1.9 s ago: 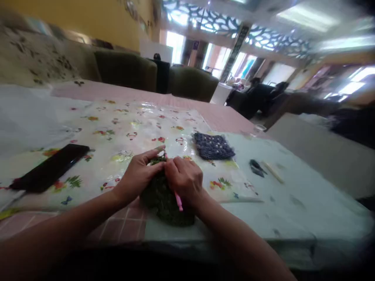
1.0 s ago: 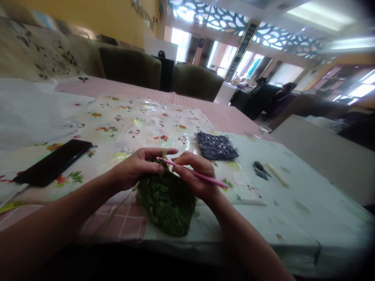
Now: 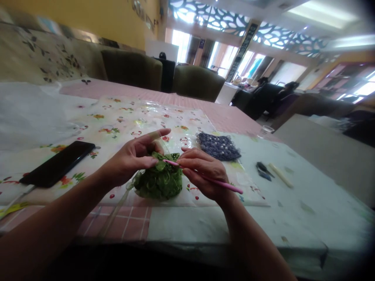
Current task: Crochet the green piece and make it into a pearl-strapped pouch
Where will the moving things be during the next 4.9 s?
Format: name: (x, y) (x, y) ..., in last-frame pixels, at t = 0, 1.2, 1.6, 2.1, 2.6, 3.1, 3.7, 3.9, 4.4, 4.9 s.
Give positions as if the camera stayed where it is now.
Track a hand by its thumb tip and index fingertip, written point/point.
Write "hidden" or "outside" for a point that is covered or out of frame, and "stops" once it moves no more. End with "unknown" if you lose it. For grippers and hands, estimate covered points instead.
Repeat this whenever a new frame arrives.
green crochet piece: (159, 179) (165, 181) (169, 187) (167, 187) (168, 198) (168, 198) (174, 196) (168, 194) (158, 180) (164, 155)
pink crochet hook: (204, 177) (198, 181) (194, 181) (191, 183) (188, 192) (201, 175) (204, 181) (201, 182) (204, 180) (189, 193)
left hand: (160, 161)/(169, 131) (162, 163)/(170, 137) (169, 172)/(179, 147) (174, 169)/(175, 145) (170, 168)/(178, 148) (165, 168)/(176, 150) (167, 153)/(179, 159) (169, 158)/(178, 146) (161, 166)/(174, 143) (169, 165)/(173, 138)
right hand: (183, 171)/(175, 171) (180, 170)/(176, 172) (177, 168)/(174, 169) (173, 169)/(172, 173) (173, 174)/(172, 173) (183, 169)/(182, 178) (192, 165)/(185, 161) (186, 169)/(180, 164) (183, 174)/(173, 173) (174, 167)/(174, 170)

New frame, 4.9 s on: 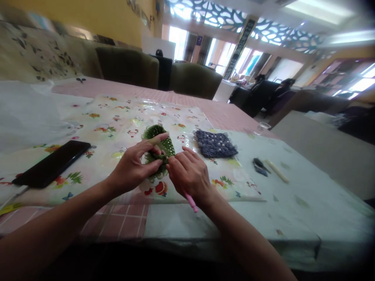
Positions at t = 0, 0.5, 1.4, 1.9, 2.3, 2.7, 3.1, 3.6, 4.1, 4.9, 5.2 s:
green crochet piece: (158, 152) (158, 170) (162, 177) (162, 173) (157, 175) (156, 176) (165, 184) (166, 176) (152, 173) (151, 181) (147, 184)
pink crochet hook: (184, 190) (187, 184) (190, 177) (179, 183) (187, 179) (195, 170) (190, 178) (197, 176) (193, 178) (181, 188) (193, 179)
left hand: (164, 162)/(167, 135) (161, 162)/(171, 140) (167, 162)/(173, 141) (170, 160)/(170, 144) (161, 161)/(170, 141) (160, 163)/(172, 147) (169, 167)/(180, 158) (163, 152)/(172, 147) (158, 165)/(168, 138) (167, 165)/(171, 156) (159, 162)/(169, 140)
right hand: (169, 164)/(169, 168) (169, 172)/(167, 171) (175, 163)/(172, 164) (170, 162)/(168, 162) (172, 168)/(169, 168) (178, 167)/(176, 175) (175, 164)/(171, 158) (185, 161)/(178, 156) (175, 171)/(167, 169) (170, 167)/(169, 169) (172, 169)/(169, 167)

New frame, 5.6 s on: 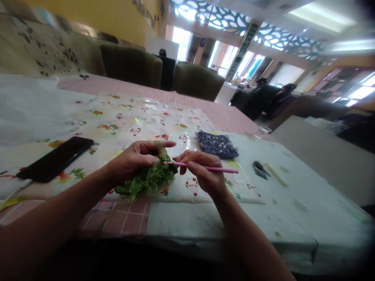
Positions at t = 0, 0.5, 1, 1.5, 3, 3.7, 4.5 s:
green crochet piece: (148, 180) (152, 177) (149, 189) (152, 185) (148, 188) (144, 184) (150, 192)
pink crochet hook: (202, 167) (196, 178) (190, 179) (180, 181) (180, 181) (190, 180) (187, 181)
left hand: (162, 161)/(173, 143) (171, 157)/(177, 146) (174, 171)/(181, 150) (175, 162)/(176, 149) (171, 163)/(176, 149) (163, 158)/(173, 142) (171, 161)/(174, 142)
right hand: (185, 165)/(182, 170) (180, 163)/(178, 164) (173, 168)/(172, 167) (175, 160)/(175, 166) (176, 165)/(173, 165) (176, 167)/(175, 168) (173, 165)/(171, 166)

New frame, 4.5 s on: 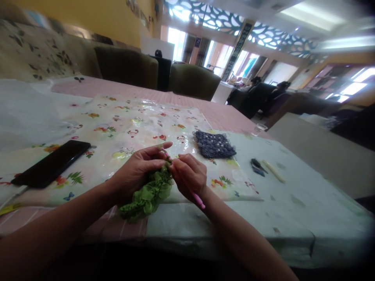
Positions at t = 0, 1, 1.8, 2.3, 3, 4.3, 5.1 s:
green crochet piece: (149, 194) (135, 189) (145, 196) (154, 197) (151, 181) (153, 189) (159, 187)
pink crochet hook: (185, 181) (189, 181) (196, 168) (187, 170) (174, 153) (188, 165) (200, 163)
left hand: (169, 162)/(172, 143) (157, 158)/(168, 145) (169, 169)/(177, 156) (170, 156)/(168, 167) (164, 152)/(162, 158) (172, 164)/(176, 153) (143, 161)/(148, 163)
right hand: (171, 166)/(169, 167) (173, 171)/(171, 174) (179, 166)/(180, 173) (171, 164)/(176, 171) (167, 175)/(161, 164) (175, 153)/(170, 155) (185, 154)/(186, 161)

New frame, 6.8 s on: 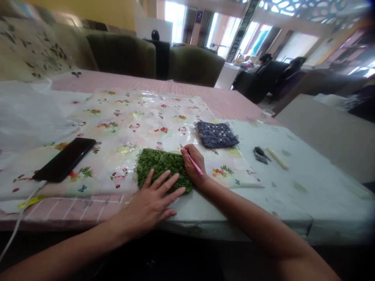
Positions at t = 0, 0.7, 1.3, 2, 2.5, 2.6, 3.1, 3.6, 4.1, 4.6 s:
green crochet piece: (165, 169) (168, 174) (168, 175) stops
pink crochet hook: (191, 159) (187, 165) stops
left hand: (174, 209)/(183, 190) (95, 174)/(100, 159) (84, 159)/(68, 137) (83, 159)/(66, 138) (72, 147)/(65, 144) (72, 145)/(70, 142) (61, 151)/(65, 145) (68, 150)/(64, 144) (77, 151)/(59, 138) (78, 153)/(65, 138)
right hand: (183, 149)/(183, 155) (178, 155)/(181, 159) (177, 156)/(180, 158) stops

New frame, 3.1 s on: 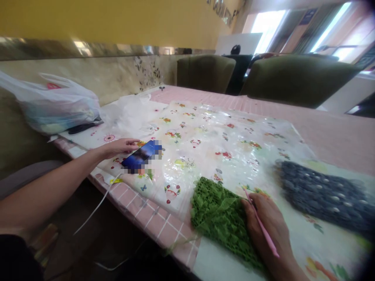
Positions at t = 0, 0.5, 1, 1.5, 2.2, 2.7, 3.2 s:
left hand: (141, 148)/(143, 142) (144, 148)/(142, 140) (149, 151)/(141, 136) (149, 152)/(144, 137) (146, 150)/(140, 135) (139, 144)/(141, 137) (130, 156)/(140, 149)

